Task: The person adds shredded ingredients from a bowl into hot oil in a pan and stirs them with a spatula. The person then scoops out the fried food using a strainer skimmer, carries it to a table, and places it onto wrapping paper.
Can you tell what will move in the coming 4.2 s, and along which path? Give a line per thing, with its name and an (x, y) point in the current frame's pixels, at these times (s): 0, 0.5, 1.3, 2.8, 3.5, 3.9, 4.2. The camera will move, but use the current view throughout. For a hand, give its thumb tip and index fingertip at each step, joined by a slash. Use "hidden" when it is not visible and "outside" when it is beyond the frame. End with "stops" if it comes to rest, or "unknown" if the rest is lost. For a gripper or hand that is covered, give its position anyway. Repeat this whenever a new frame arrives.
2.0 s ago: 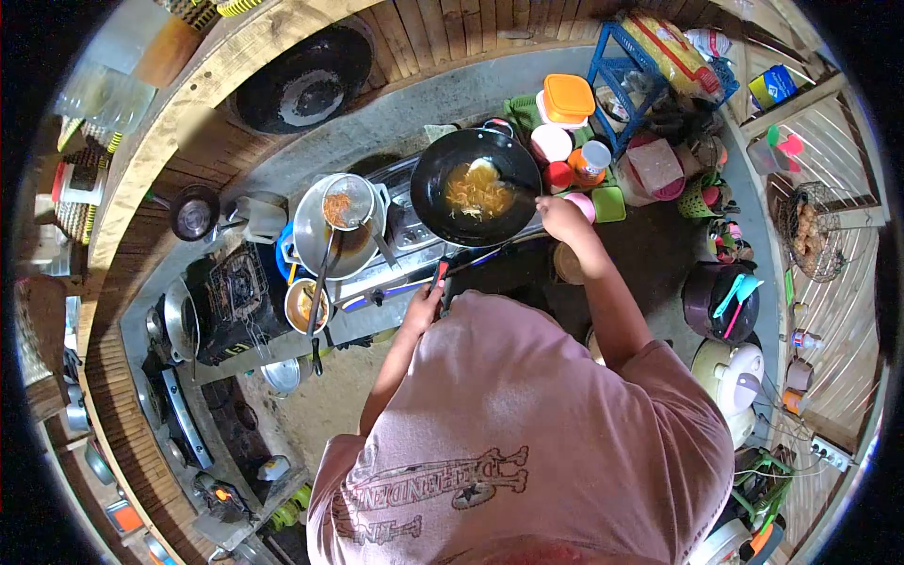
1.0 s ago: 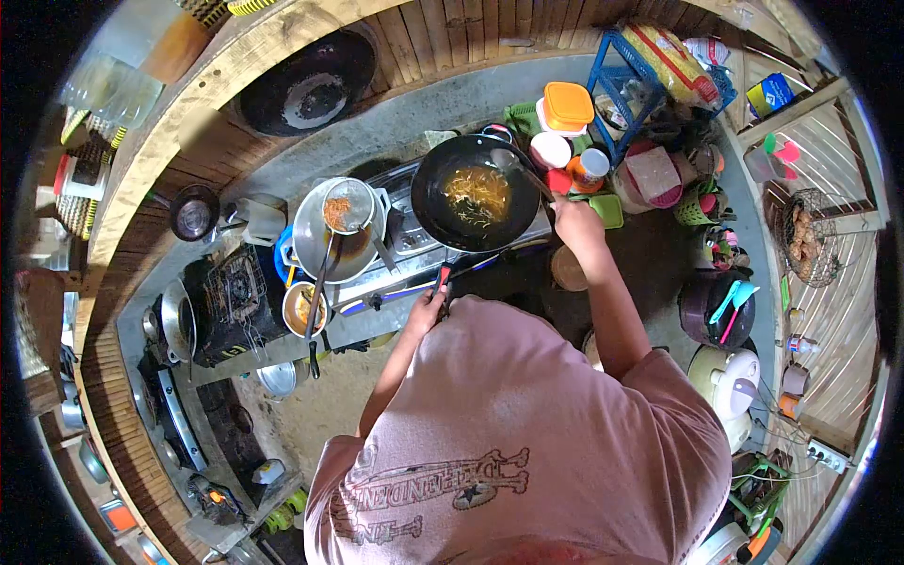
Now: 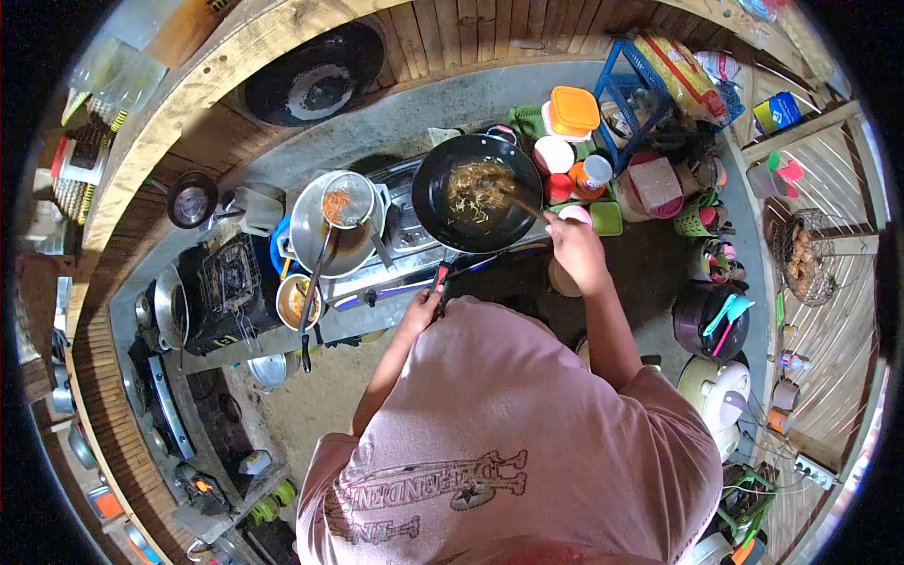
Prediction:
wooden-handled metal spatula: (520, 205) (505, 215) (538, 189) (512, 221) (519, 206) (524, 193) (512, 221)
right hand: (552, 227)/(545, 215) (538, 223)/(534, 220) (566, 210)/(562, 199) (541, 227)/(536, 226) (559, 228)/(548, 212) (549, 210)/(551, 213) (556, 236)/(548, 226)

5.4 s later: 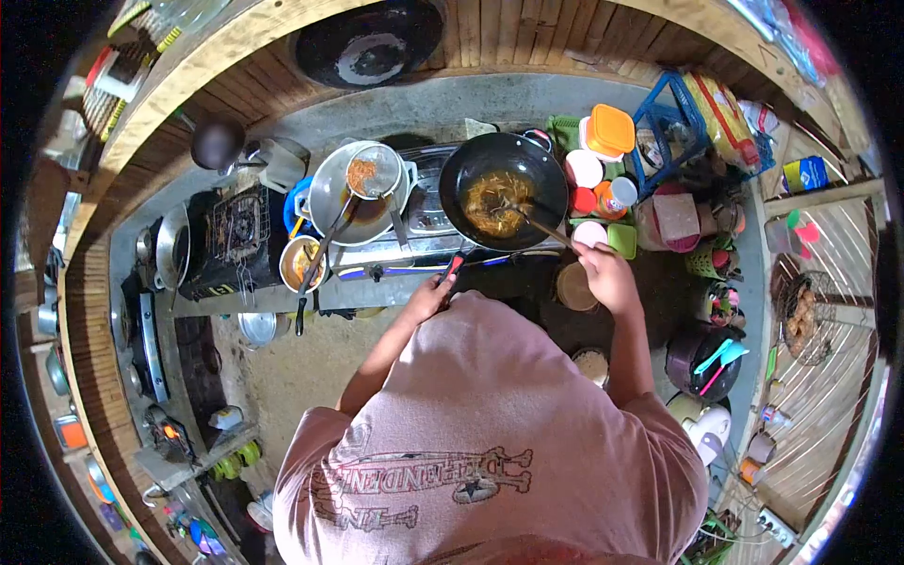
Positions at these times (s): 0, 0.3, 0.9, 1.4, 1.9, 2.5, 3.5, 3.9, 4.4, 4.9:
wooden-handled metal spatula: (544, 229) (532, 229) (538, 206) (555, 242) (534, 206) (532, 216) (528, 213) (532, 208) (535, 203) (530, 214)
right hand: (583, 256)/(579, 240) (571, 258)/(562, 242) (564, 230)/(561, 225) (591, 265)/(581, 248) (556, 233)/(549, 214) (566, 236)/(555, 221) (561, 232)/(551, 216) (562, 230)/(553, 217) (567, 230)/(560, 214) (563, 237)/(555, 222)

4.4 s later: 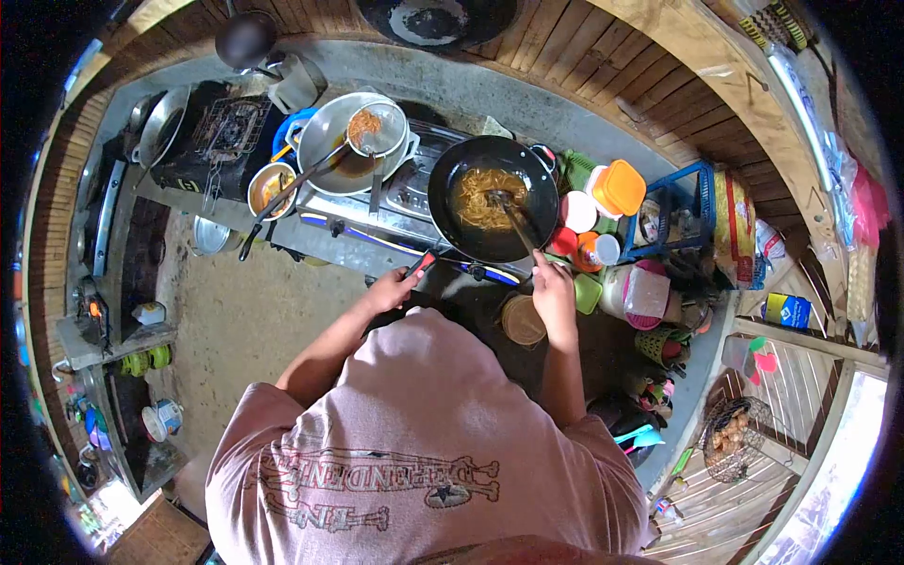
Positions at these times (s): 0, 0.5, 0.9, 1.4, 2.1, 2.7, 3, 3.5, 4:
wooden-handled metal spatula: (518, 226) (510, 234) (519, 237) (546, 224) (529, 236) (533, 232) (517, 239) (520, 242) (539, 227)
right hand: (539, 265)/(538, 247) (532, 270)/(530, 252) (543, 272)/(543, 259) (564, 261)/(565, 250) (553, 268)/(550, 262) (551, 267)/(551, 258) (548, 274)/(548, 260) (547, 271)/(545, 266) (558, 261)/(558, 253)

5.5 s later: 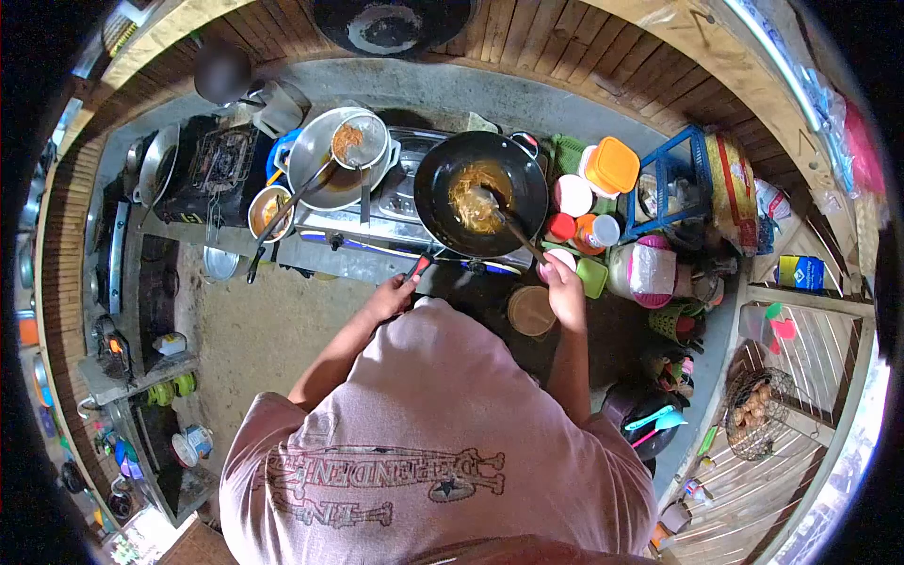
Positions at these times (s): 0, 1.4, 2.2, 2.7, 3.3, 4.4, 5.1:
long black-handled metal spatula: (287, 206) (287, 206) (287, 206) (292, 204) (289, 191) (299, 194) (305, 203)
batch of fried orange shreds: (346, 140) (346, 140) (346, 140) (346, 140) (349, 128) (343, 117) (336, 143)
left hand: (416, 273)/(411, 284) (408, 273)/(410, 289) (340, 267)/(343, 272) (271, 212)/(265, 203) (260, 209)/(266, 206) (277, 211)/(282, 219) (290, 226)/(295, 217)
right hand: (550, 261)/(547, 251) (576, 249)/(578, 243) (384, 239)/(401, 219) (361, 215)/(360, 219) (353, 218)/(349, 221) (348, 224)/(342, 226) (349, 244)/(341, 248)

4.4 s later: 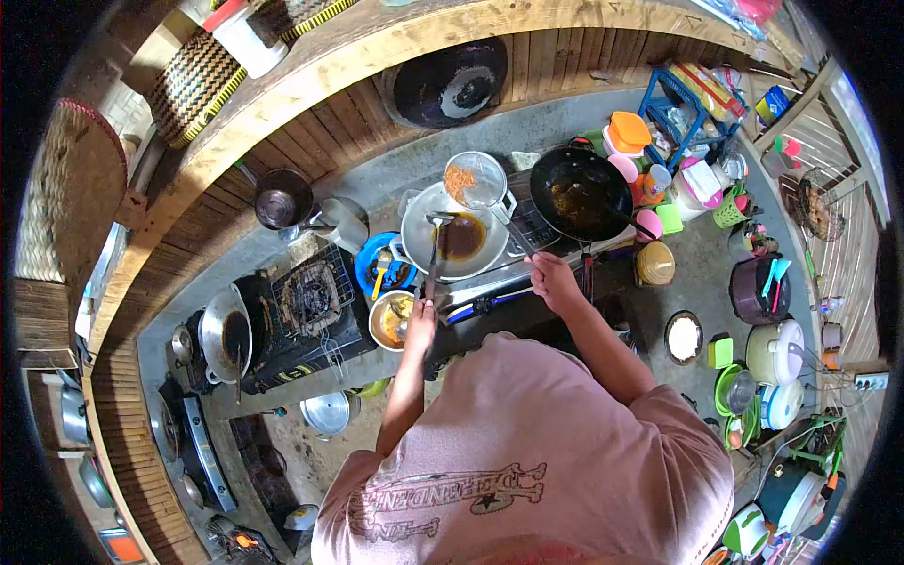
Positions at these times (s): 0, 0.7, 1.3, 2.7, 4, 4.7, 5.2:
wire mesh strainer skimmer: (482, 189) (490, 211) (593, 243) (657, 561) outside outside outside
long black-handled metal spatula: (431, 280) (445, 282) (457, 271) hidden hidden hidden hidden
batch of fried orange shreds: (458, 182) (464, 207) (567, 227) (663, 542) outside outside outside
left hand: (428, 299)/(432, 306) (456, 302)/(450, 294) (478, 307)/(464, 284) outside outside outside outside
right hand: (535, 254)/(530, 259) (545, 269)/(539, 277) (638, 332)/(629, 336) outside outside outside outside

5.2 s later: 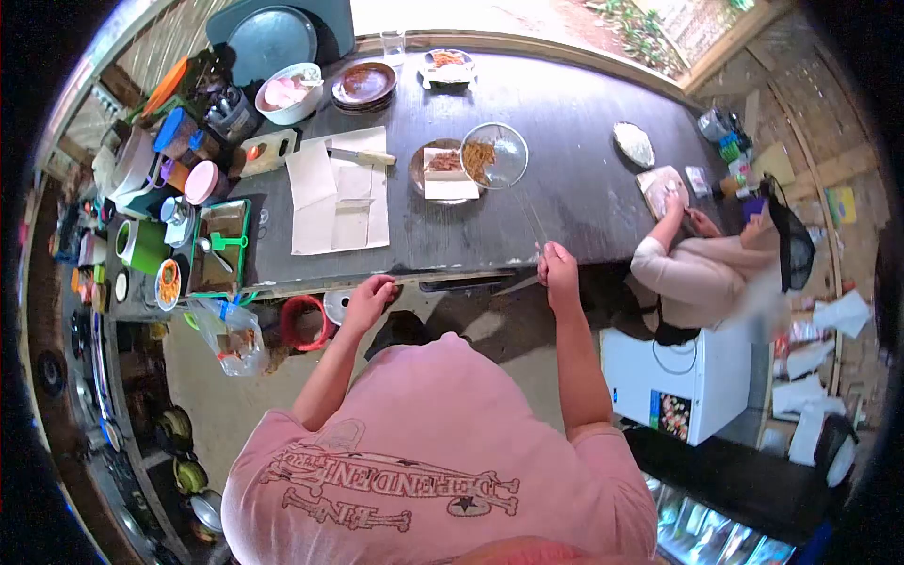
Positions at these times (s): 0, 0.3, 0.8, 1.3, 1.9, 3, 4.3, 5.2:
wire mesh strainer skimmer: (500, 165) (488, 145) (472, 144) stops
batch of fried orange shreds: (477, 158) (468, 145) (452, 153) (450, 163) stops
left hand: (390, 282)/(394, 278) (402, 246)/(405, 238) (418, 190)/(408, 183) (418, 181)/(406, 177) (417, 182)/(411, 185) stops
right hand: (548, 240)/(536, 244) (549, 208)/(538, 213) (550, 190)/(549, 187) (553, 184)/(549, 176) (555, 188)/(552, 178) (552, 182)/(548, 173) stops

